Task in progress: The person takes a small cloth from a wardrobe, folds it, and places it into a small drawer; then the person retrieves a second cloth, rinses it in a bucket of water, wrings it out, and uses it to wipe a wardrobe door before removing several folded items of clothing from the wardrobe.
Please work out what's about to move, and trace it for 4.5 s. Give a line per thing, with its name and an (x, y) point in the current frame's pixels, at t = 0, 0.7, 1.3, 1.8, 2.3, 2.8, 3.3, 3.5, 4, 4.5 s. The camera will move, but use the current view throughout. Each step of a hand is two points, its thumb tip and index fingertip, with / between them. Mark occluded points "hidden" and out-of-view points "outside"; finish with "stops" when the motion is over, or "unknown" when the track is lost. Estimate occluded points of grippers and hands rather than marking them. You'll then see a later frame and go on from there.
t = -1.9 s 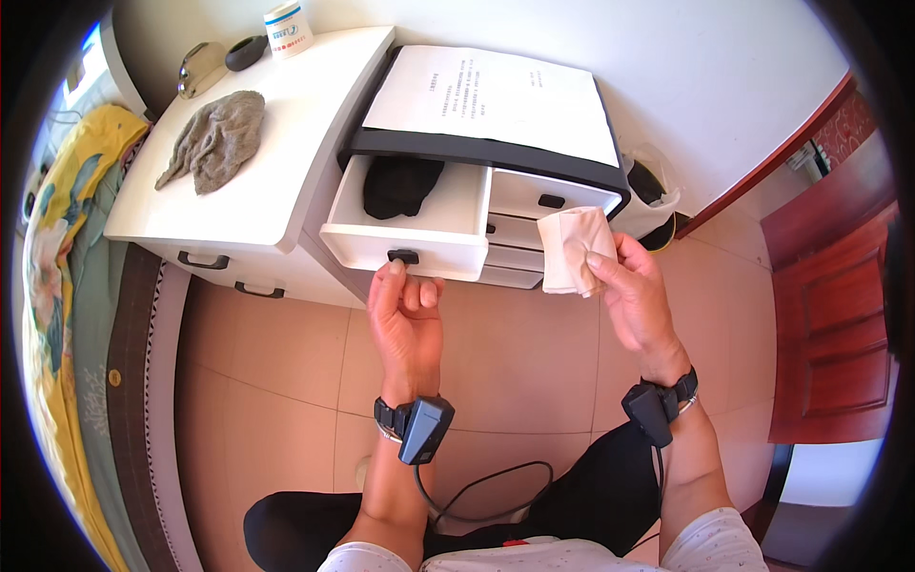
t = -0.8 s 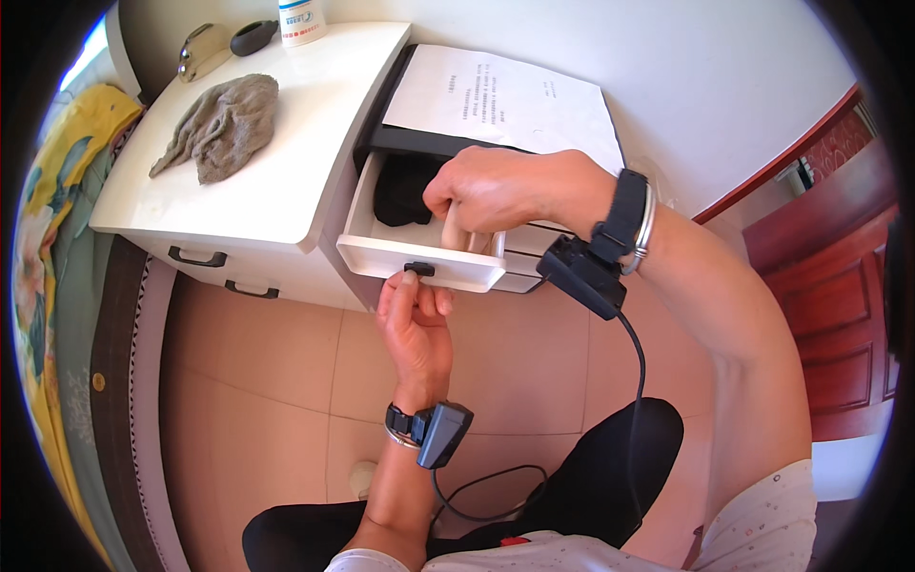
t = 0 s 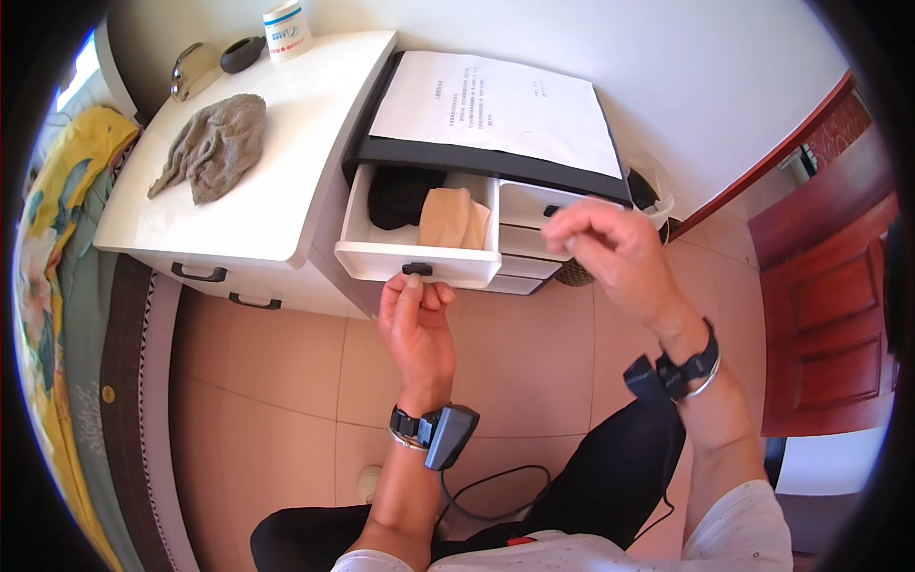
small white drawer with black handle: (419, 253) (426, 191) stops
grey cleaning rag: (214, 146) (214, 146) (214, 146) (214, 146) (214, 146) (222, 152) (445, 381) (469, 377) (520, 406) (446, 410)
left hand: (411, 277)/(416, 284) (425, 206)/(422, 200) (499, 220)/(506, 208) (524, 233)/(520, 216) (396, 96)/(357, 72) (205, 164)/(215, 135) (418, 378)/(439, 345) (452, 374)/(466, 357) (489, 376)/(513, 372) (469, 424)/(452, 385)
right hand: (573, 239)/(555, 238) (579, 344)/(566, 344) (564, 343)/(552, 342) (566, 341)/(554, 343) (539, 335)/(524, 335) (525, 338)/(514, 333) (519, 330)/(509, 330) (527, 333)/(514, 327) (569, 379)/(557, 363) (550, 427)/(537, 425)

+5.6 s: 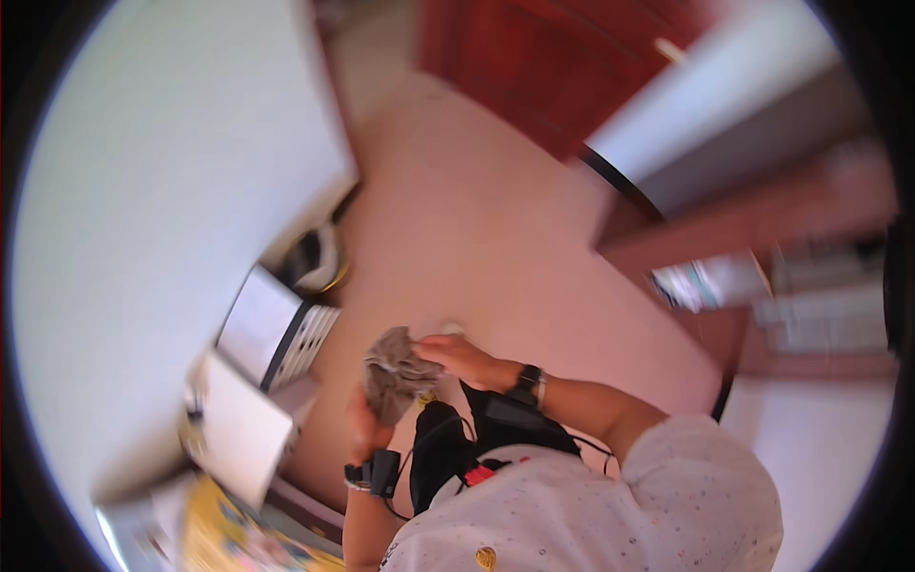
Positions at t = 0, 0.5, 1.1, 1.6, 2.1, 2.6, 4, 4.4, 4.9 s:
grey cleaning rag: (397, 372) (527, 414) (589, 478) (585, 449) (517, 305) (543, 163) outside outside outside
left hand: (369, 375)/(391, 360) (506, 404)/(514, 395) (577, 453)/(582, 445) (571, 419)/(578, 413) (467, 281)/(475, 279) (474, 175)/(475, 180) outside outside outside
right hand: (425, 343)/(416, 350) (552, 405)/(532, 401) (605, 482)/(599, 474) (618, 454)/(611, 445) (570, 295)/(557, 290) (577, 137)/(560, 135) outside outside outside

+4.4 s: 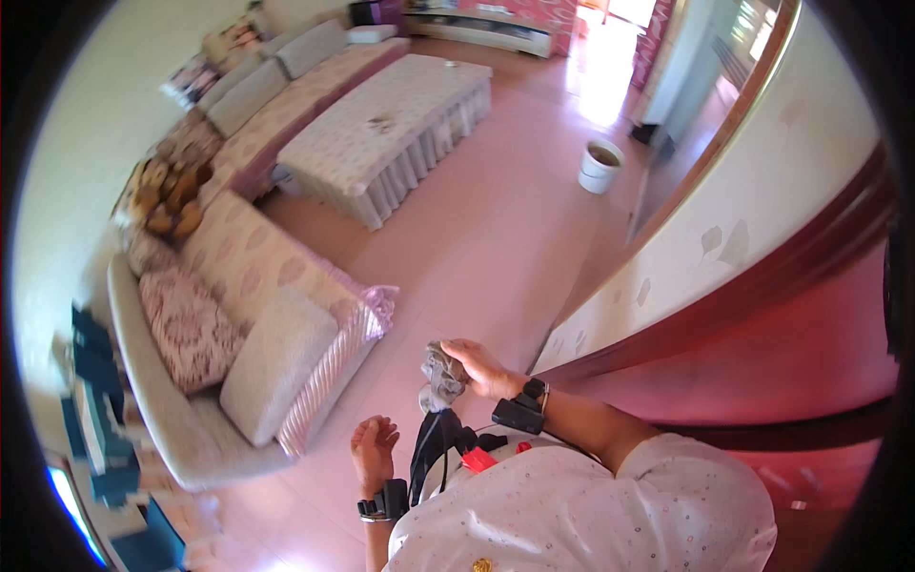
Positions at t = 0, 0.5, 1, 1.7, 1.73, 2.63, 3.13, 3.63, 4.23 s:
grey cleaning rag: (442, 376) (483, 256) (524, 172) (586, 131) (587, 128) (604, 153) (596, 176) (594, 183) (594, 161)
left hand: (372, 423)/(378, 421) (360, 270)/(365, 269) (425, 156)/(429, 160) (530, 78)/(532, 84) (535, 77)/(536, 83) (578, 117)/(578, 121) (578, 141)/(577, 145) (593, 155)/(592, 163) (594, 163)/(591, 169)
right hand: (444, 340)/(443, 355) (493, 245)/(492, 242) (545, 163)/(542, 162) (596, 130)/(600, 132) (597, 128)/(601, 130) (599, 157)/(599, 156) (597, 182)/(607, 181) (587, 181)/(587, 181) (595, 154)/(598, 158)

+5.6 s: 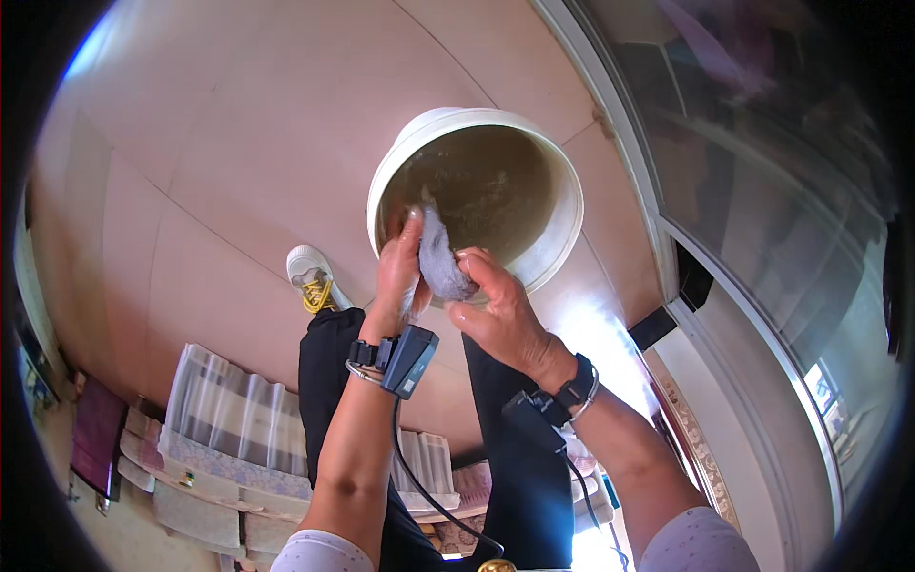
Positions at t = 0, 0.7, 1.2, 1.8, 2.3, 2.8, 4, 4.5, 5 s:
grey cleaning rag: (440, 257) (473, 242) (465, 207) (445, 232) (477, 218) (438, 246) (458, 225) (430, 277) (441, 232)
left hand: (407, 209)/(431, 208) (445, 225)/(456, 231) (451, 223)/(427, 202) (426, 216)/(444, 218) (433, 231)/(430, 210) (412, 217)/(415, 212) (448, 245)/(420, 209) (408, 216)/(433, 217) (428, 235)/(440, 229)
right hand: (449, 297)/(446, 267) (483, 207)/(490, 216) (480, 227)/(480, 209) (438, 247)/(452, 216) (511, 206)/(517, 214) (452, 256)/(450, 234) (469, 237)/(471, 222) (441, 316)/(442, 281) (434, 233)/(444, 223)

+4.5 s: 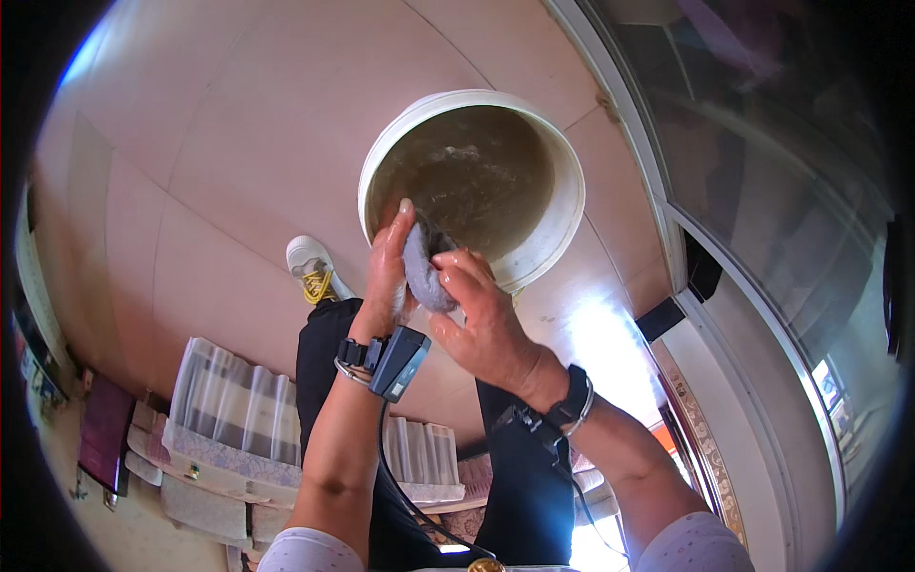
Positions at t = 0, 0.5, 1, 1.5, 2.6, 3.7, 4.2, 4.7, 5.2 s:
grey cleaning rag: (425, 266) (437, 219) (460, 191) (431, 248) (465, 226) (444, 236) (454, 260) (459, 183) (447, 234)
left hand: (402, 204)/(429, 204) (423, 223)/(437, 217) (427, 217)/(410, 194) (404, 208)/(429, 200) (421, 222)/(405, 185) (408, 243)/(408, 195) (389, 255)/(403, 212) (412, 244)/(413, 205) (422, 220)/(419, 198)
right hand: (436, 306)/(436, 269) (429, 220)/(440, 210) (483, 213)/(491, 201) (436, 292)/(438, 269) (512, 273)/(528, 256) (502, 256)/(514, 245) (507, 314)/(531, 305) (520, 214)/(519, 167) (449, 258)/(450, 239)

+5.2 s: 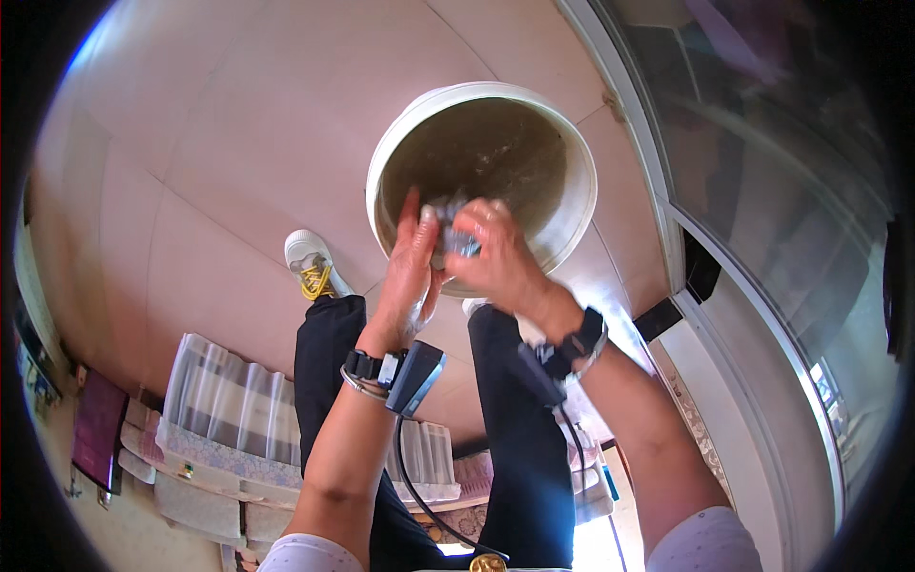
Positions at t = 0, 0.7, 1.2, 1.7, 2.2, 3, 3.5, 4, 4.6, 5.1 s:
grey cleaning rag: (457, 229) (452, 219) (463, 205) (443, 234) (434, 237) (487, 187) (443, 240) (454, 219) (480, 198) (452, 239)
left hand: (433, 213)/(427, 192) (442, 215)/(450, 216) (443, 224)/(429, 189) (408, 201)/(432, 197) (420, 202)/(437, 210) (431, 207)/(421, 187) (420, 198)/(431, 190) (453, 214)/(463, 213) (425, 195)/(410, 178) (437, 199)/(447, 195)
right hand: (458, 254)/(459, 234) (437, 226)/(451, 205) (510, 216)/(527, 174) (461, 250)/(449, 234) (431, 268)/(436, 239) (514, 203)/(525, 193) (459, 277)/(455, 251) (450, 214)/(462, 202) (523, 218)/(527, 201) (474, 246)/(466, 227)

